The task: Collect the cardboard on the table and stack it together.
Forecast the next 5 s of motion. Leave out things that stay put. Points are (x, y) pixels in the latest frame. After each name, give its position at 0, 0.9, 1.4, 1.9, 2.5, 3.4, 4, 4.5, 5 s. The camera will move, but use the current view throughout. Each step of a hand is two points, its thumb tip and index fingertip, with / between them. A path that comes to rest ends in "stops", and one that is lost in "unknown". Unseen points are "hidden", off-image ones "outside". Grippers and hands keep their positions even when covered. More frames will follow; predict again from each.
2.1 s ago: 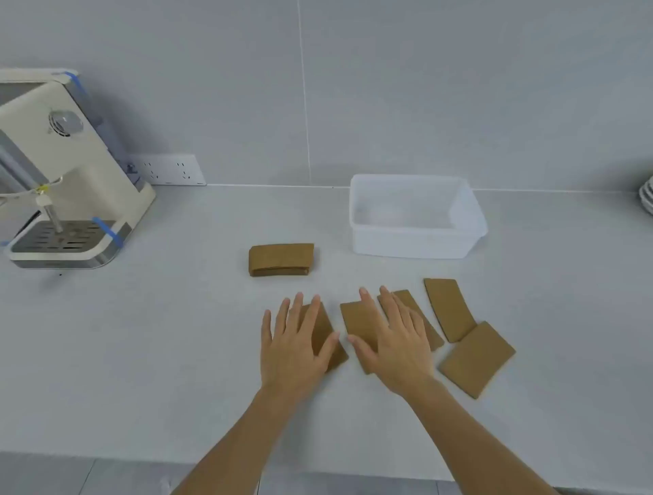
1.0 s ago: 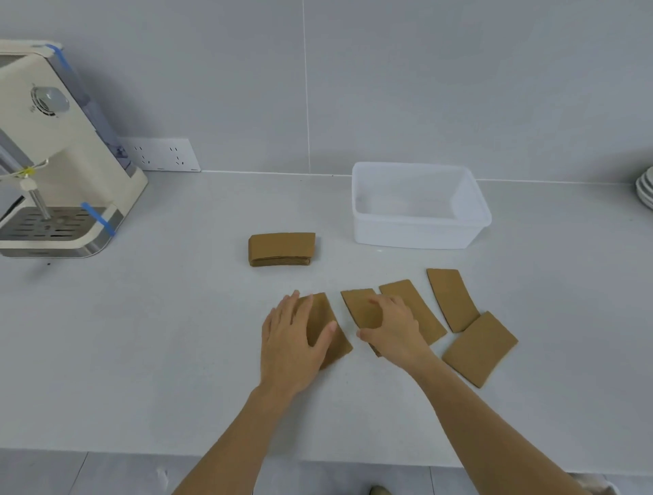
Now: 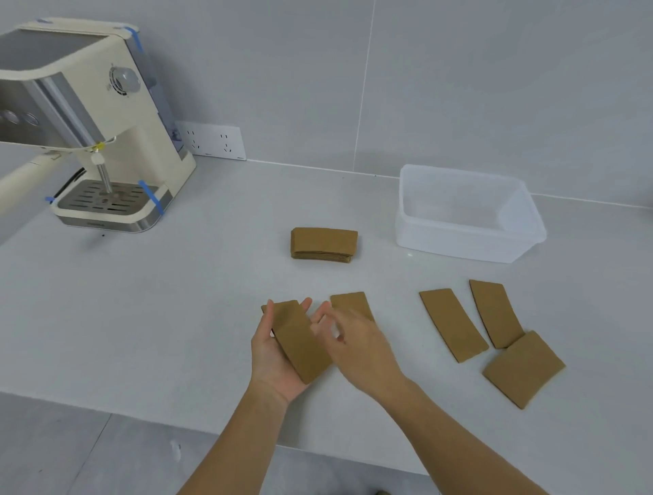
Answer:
brown cardboard sleeve: (299, 340) (284, 341) (314, 334) hidden hidden hidden hidden hidden hidden
brown cardboard sleeve: (354, 311) (357, 321) (331, 300) (349, 327) (411, 340) (415, 346) (403, 328) hidden hidden
wide brown cardboard sleeve: (523, 368) (523, 368) (523, 368) (523, 368) (523, 368) (539, 352) (440, 310) (420, 325) (440, 330)
left hand: (276, 297)/(318, 298) (263, 299)/(301, 298) (303, 288)/(342, 290) (351, 295)/(379, 300) (417, 298)/(439, 310) (424, 304)/(443, 313) (415, 282)/(450, 295) (421, 287)/(442, 300) (433, 289)/(448, 302)
right hand: (315, 321)/(317, 317) (355, 336)/(367, 314) (324, 317)/(337, 290) (348, 345)/(355, 321) (489, 319)/(503, 313) (512, 360)/(545, 340) (422, 334)/(426, 292) (404, 344)/(403, 305) (494, 291)/(499, 285)

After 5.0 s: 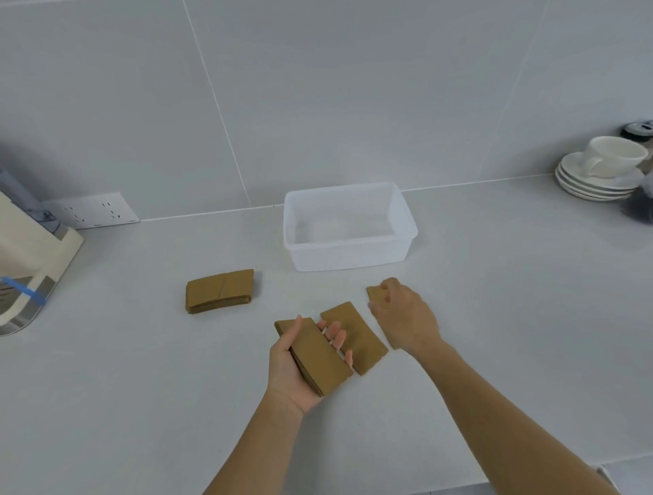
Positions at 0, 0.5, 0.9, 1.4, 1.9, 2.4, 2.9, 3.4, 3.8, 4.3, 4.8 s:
wide brown cardboard sleeve: (315, 356) (315, 355) (322, 340) (302, 331) hidden hidden hidden hidden hidden hidden hidden
brown cardboard sleeve: (382, 305) (389, 307) (377, 298) (312, 300) (298, 345) (285, 362) (271, 375) (277, 364) (276, 354) hidden hidden
brown cardboard sleeve: (356, 337) (356, 337) (356, 337) (356, 337) (356, 337) (356, 337) (345, 329) (335, 322) (291, 319) (284, 349) (307, 363)
left hand: (308, 315)/(332, 322) (303, 316)/(326, 320) (306, 300)/(333, 306) (276, 289)/(326, 286) (289, 308)/(322, 314) (266, 322)/(295, 324) (251, 338)/(279, 336) (258, 327)/(288, 325) (259, 313)/(300, 310) (265, 317)/(297, 313) (308, 325)/(326, 322)
right hand: (373, 298)/(381, 289) (378, 318)/(396, 311) (373, 302)/(386, 292) (307, 313)/(320, 300) (295, 352)/(305, 331) (326, 306)/(335, 293) (335, 355)/(359, 328) (329, 327)/(345, 322) (284, 328)/(300, 314) (279, 360)/(291, 337) (315, 315)/(313, 306)

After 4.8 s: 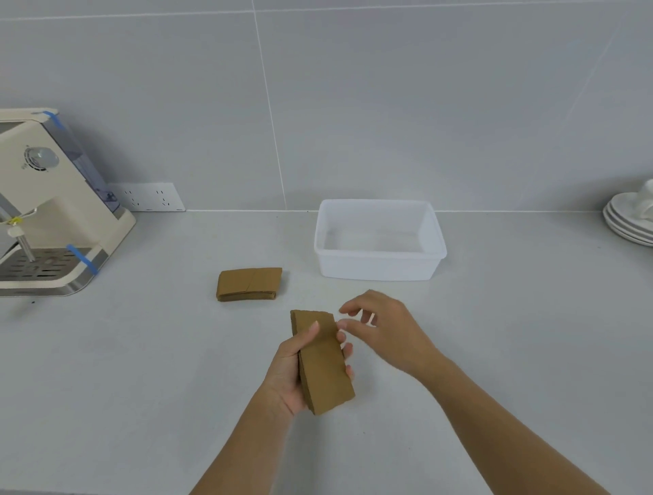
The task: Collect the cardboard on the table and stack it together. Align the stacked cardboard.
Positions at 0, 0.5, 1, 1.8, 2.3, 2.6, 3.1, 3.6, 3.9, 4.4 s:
brown cardboard sleeve: (323, 361) (349, 383) (353, 331) (341, 316) (289, 303) (255, 273) (242, 264) hidden hidden hidden
left hand: (329, 326)/(346, 327) (368, 358)/(391, 362) (318, 310)/(350, 319) (319, 335)/(316, 320) (264, 317)/(260, 305) (229, 281)/(230, 274) (219, 265)/(216, 261) (224, 275)/(221, 275) (231, 262)/(220, 273) (236, 272)/(232, 275)
right hand: (337, 318)/(335, 309) (353, 345)/(349, 336) (370, 306)/(372, 299) (367, 300)/(368, 297) (316, 293)/(317, 291) (281, 267)/(291, 265) (265, 264)/(273, 264) (267, 272)/(275, 274) (264, 263)/(281, 272) (254, 272)/(268, 277)

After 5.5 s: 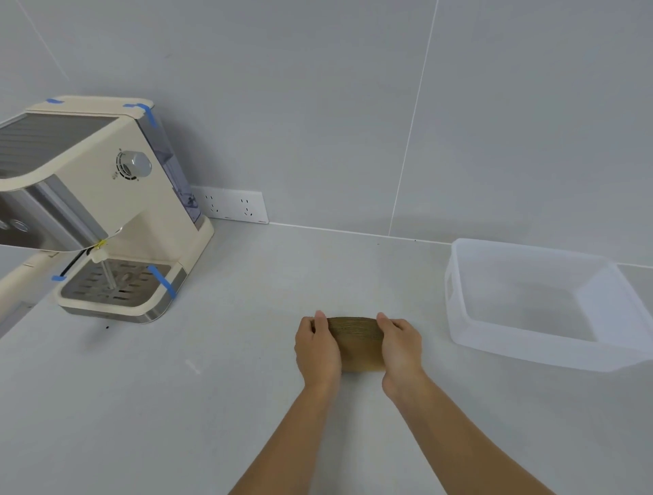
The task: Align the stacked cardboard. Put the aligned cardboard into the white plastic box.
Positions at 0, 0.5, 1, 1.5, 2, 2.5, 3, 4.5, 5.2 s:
stack of brown cardboard sleeves: (357, 344) (358, 352) (353, 356) (354, 363) (353, 365) (357, 365) (357, 363) (529, 277) (513, 283)
left hand: (315, 310)/(330, 328) (323, 327)/(341, 330) (319, 323)/(334, 337) (328, 331)/(340, 343) (331, 386)/(329, 345) (329, 383)/(328, 350) (325, 381)/(326, 345) (498, 272)/(489, 272) (487, 281)/(475, 280)
right hand: (381, 311)/(374, 322) (382, 328)/(374, 335) (380, 327)/(374, 334) (384, 336)/(376, 347) (383, 338)/(376, 349) (373, 370)/(380, 335) (382, 384)/(393, 346) (562, 286)/(561, 279) (537, 286)/(543, 292)

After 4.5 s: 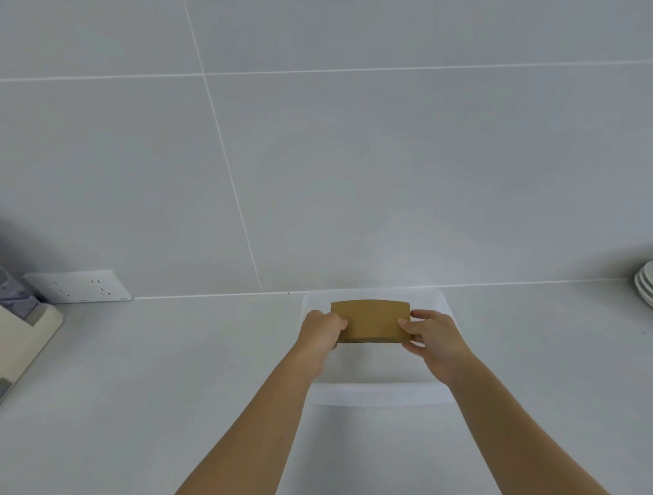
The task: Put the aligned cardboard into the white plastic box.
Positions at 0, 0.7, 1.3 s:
right hand: (398, 325)/(405, 315) (390, 324)/(394, 329) (395, 309)/(400, 315)

